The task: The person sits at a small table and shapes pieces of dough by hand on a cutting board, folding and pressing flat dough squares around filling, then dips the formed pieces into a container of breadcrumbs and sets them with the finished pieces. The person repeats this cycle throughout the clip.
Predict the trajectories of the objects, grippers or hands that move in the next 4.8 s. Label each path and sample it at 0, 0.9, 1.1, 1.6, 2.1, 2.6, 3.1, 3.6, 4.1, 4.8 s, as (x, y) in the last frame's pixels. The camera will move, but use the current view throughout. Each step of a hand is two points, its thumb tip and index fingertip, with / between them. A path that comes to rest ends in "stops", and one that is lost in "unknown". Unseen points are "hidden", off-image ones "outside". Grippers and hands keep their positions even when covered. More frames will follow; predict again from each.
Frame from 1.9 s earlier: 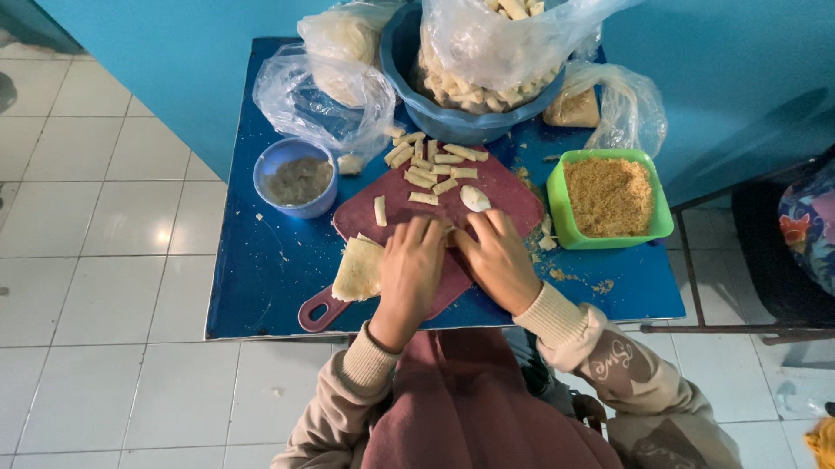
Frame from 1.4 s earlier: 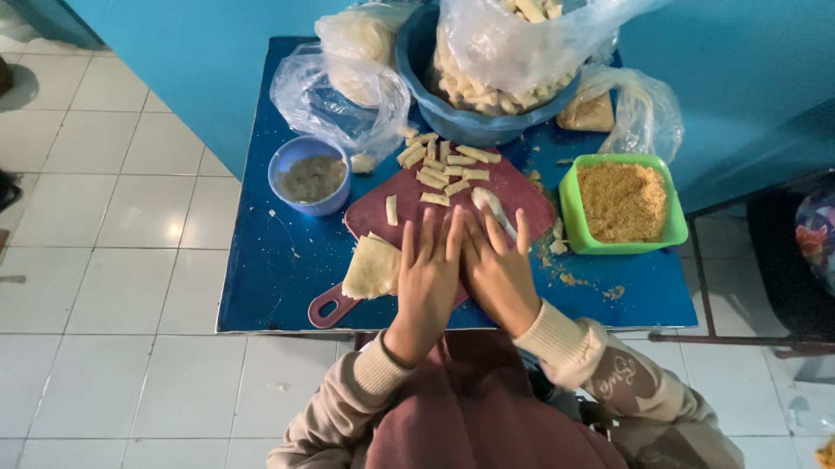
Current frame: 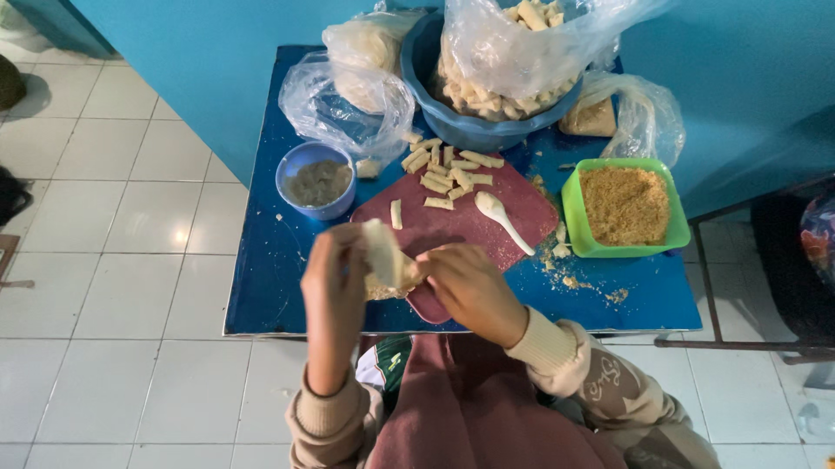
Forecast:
white plastic spoon: (500, 216) (500, 216) (500, 216) (500, 216) (496, 213) (486, 226) (484, 235) (482, 231) (501, 216) (503, 218)
thin dough wrapper: (384, 253) (460, 253) (456, 256) (442, 260) (454, 263) (472, 263) stops
left hand: (359, 245)/(360, 234) (461, 279)/(457, 273) (454, 276)/(450, 268) (355, 246)/(364, 249) (419, 259)/(411, 254) (467, 287)/(471, 265) (468, 293)/(473, 263) (468, 294)/(473, 263) (461, 292)/(468, 266) (446, 282)/(429, 268)
right hand: (433, 281)/(418, 267) (463, 285)/(471, 268) (463, 286)/(473, 274) (461, 257)/(471, 253) (503, 233)/(515, 217) (519, 245)/(496, 228) (498, 255)/(476, 245) (500, 253)/(480, 239) (521, 249)/(519, 240) (599, 225)/(599, 221)

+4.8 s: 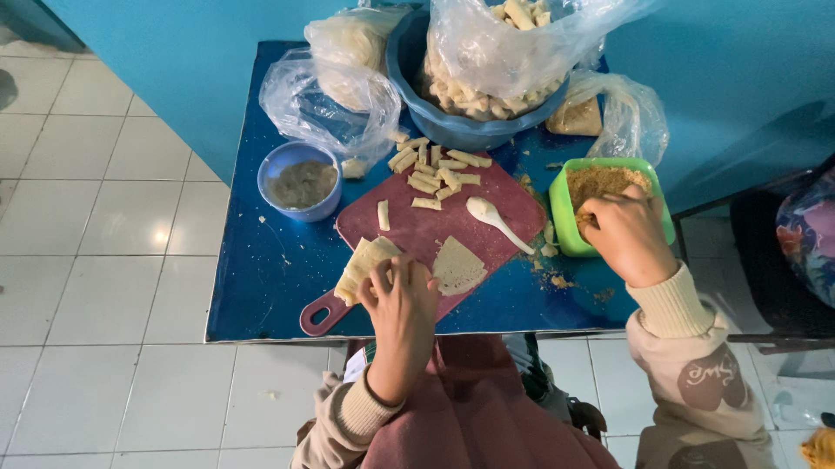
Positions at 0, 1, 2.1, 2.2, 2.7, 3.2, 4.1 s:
left hand: (435, 282)/(418, 268) (452, 284)/(428, 255) (456, 277)/(455, 266) (455, 278)/(456, 266) (460, 289)/(448, 269) (452, 272)/(442, 269) (448, 273)/(447, 264)
right hand: (586, 224)/(586, 219) (460, 280)/(450, 266) (473, 266)/(480, 255) (469, 265)/(476, 253) (467, 282)/(462, 267) (463, 270)/(462, 260) (463, 278)/(459, 260)

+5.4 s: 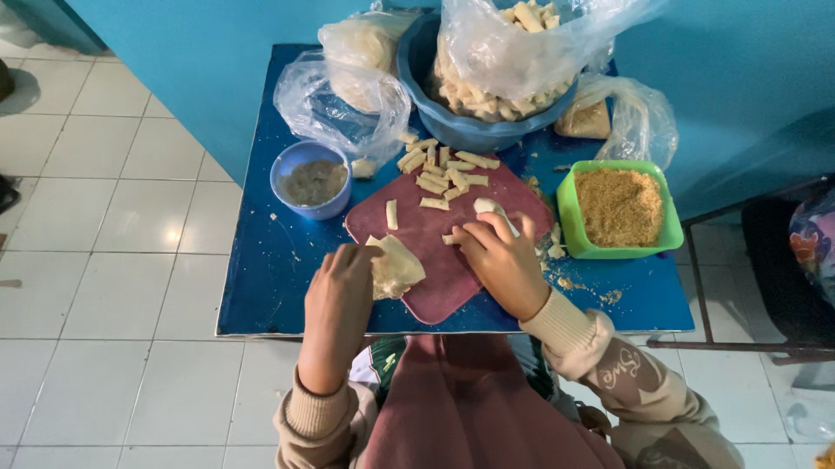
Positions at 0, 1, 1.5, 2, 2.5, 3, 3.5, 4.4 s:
white plastic spoon: (494, 212) (496, 215) (495, 216) (484, 230) (484, 224) (495, 204) (494, 218) (494, 218)
thin dough wrapper: (450, 240) (378, 179) stops
thin dough wrapper: (397, 264) (405, 259) (440, 238) (462, 256) stops
left hand: (365, 274)/(377, 255) (418, 268)/(404, 253) (448, 246)/(436, 250) (468, 287)/(469, 265) (465, 287)/(468, 265) (471, 284)/(470, 264) (439, 272)/(424, 256) (443, 270)/(439, 254)
right hand: (462, 252)/(457, 235) (508, 231)/(513, 202) (511, 236)/(507, 221) (506, 251)/(479, 237) (497, 249)/(480, 229) (508, 231)/(498, 218) (587, 215)/(593, 202) (540, 225)/(541, 228)

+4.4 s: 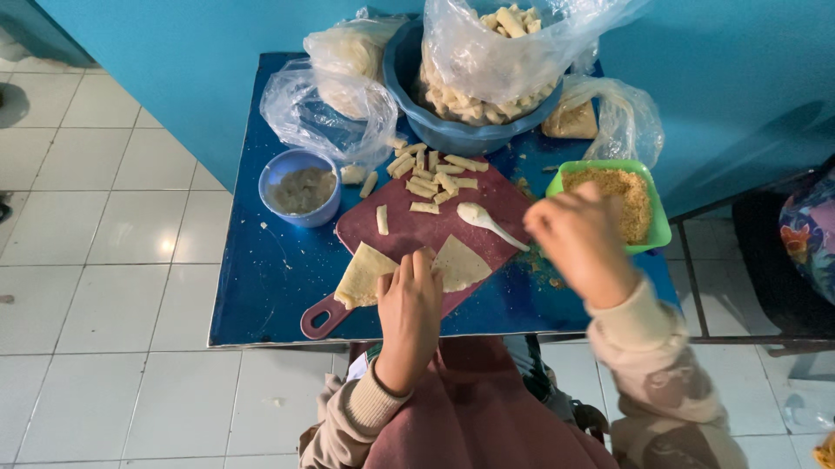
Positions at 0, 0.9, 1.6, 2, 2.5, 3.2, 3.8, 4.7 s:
left hand: (437, 273)/(432, 257) (443, 281)/(430, 255) (455, 281)/(456, 261) (454, 280)/(454, 261) (458, 279)/(456, 270) (455, 273)/(451, 270) (452, 262)/(443, 250) (446, 274)/(451, 252)
right hand: (532, 226)/(533, 229) (469, 267)/(470, 259) (480, 262)/(487, 253) (474, 276)/(472, 253) (470, 281)/(469, 267) (465, 274)/(466, 264) (463, 270)/(463, 258) (467, 268)/(464, 254)

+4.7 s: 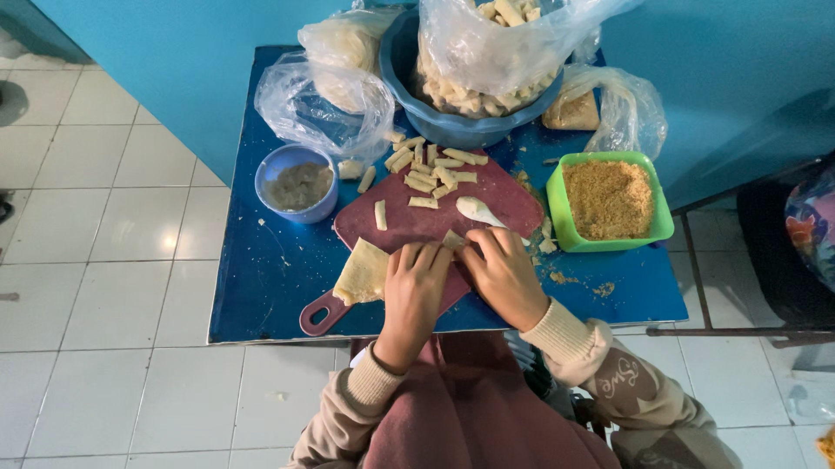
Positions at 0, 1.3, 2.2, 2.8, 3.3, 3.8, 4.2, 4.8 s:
thin dough wrapper: (454, 245) (442, 241) (447, 177) stops
thin dough wrapper: (363, 271) (387, 264) (384, 259) (326, 254) (444, 240) (467, 259) stops
left hand: (447, 269)/(451, 247) (406, 284)/(392, 253) (393, 271)/(387, 268) (301, 243)/(300, 244) (447, 254)/(443, 249) (446, 289)/(452, 264) (444, 289)/(451, 262) (447, 282)/(452, 261)
right hand: (468, 262)/(464, 249) (448, 246)/(453, 239) (427, 279)/(417, 269) (403, 299)/(387, 277) (497, 224)/(499, 198) (507, 239)/(493, 225) (506, 243)/(481, 237) (511, 233)/(495, 218)

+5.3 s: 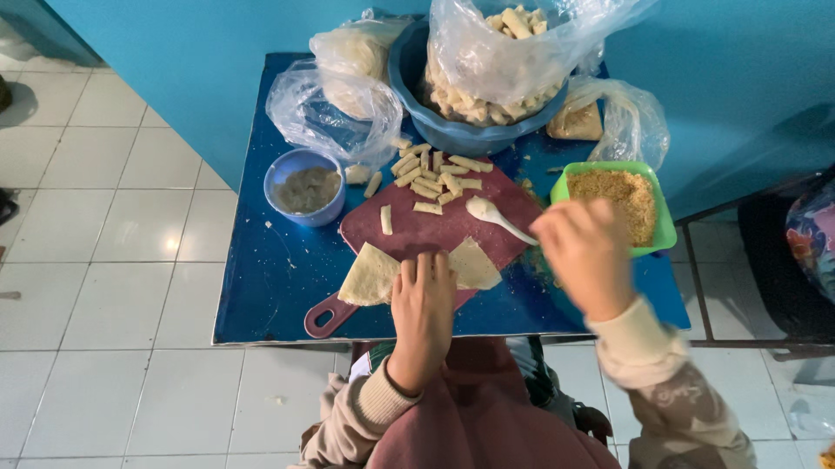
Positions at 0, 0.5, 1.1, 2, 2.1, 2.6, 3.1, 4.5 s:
thin dough wrapper: (472, 266) (472, 266) (472, 266) (458, 265) (459, 265) (458, 261) (456, 260) (454, 256)
left hand: (449, 272)/(443, 260) (448, 267)/(442, 263) (443, 272)/(433, 256) (443, 276)/(438, 250) (446, 282)/(443, 250) (457, 282)/(458, 270) (460, 280)/(459, 272) (453, 272)/(449, 264)
right hand: (543, 232)/(547, 233) (591, 235)/(593, 231) (550, 220)/(553, 222) (479, 262)/(478, 253) (483, 268)/(487, 258) (477, 272)/(483, 260) (471, 268)/(475, 256) (466, 276)/(464, 262)

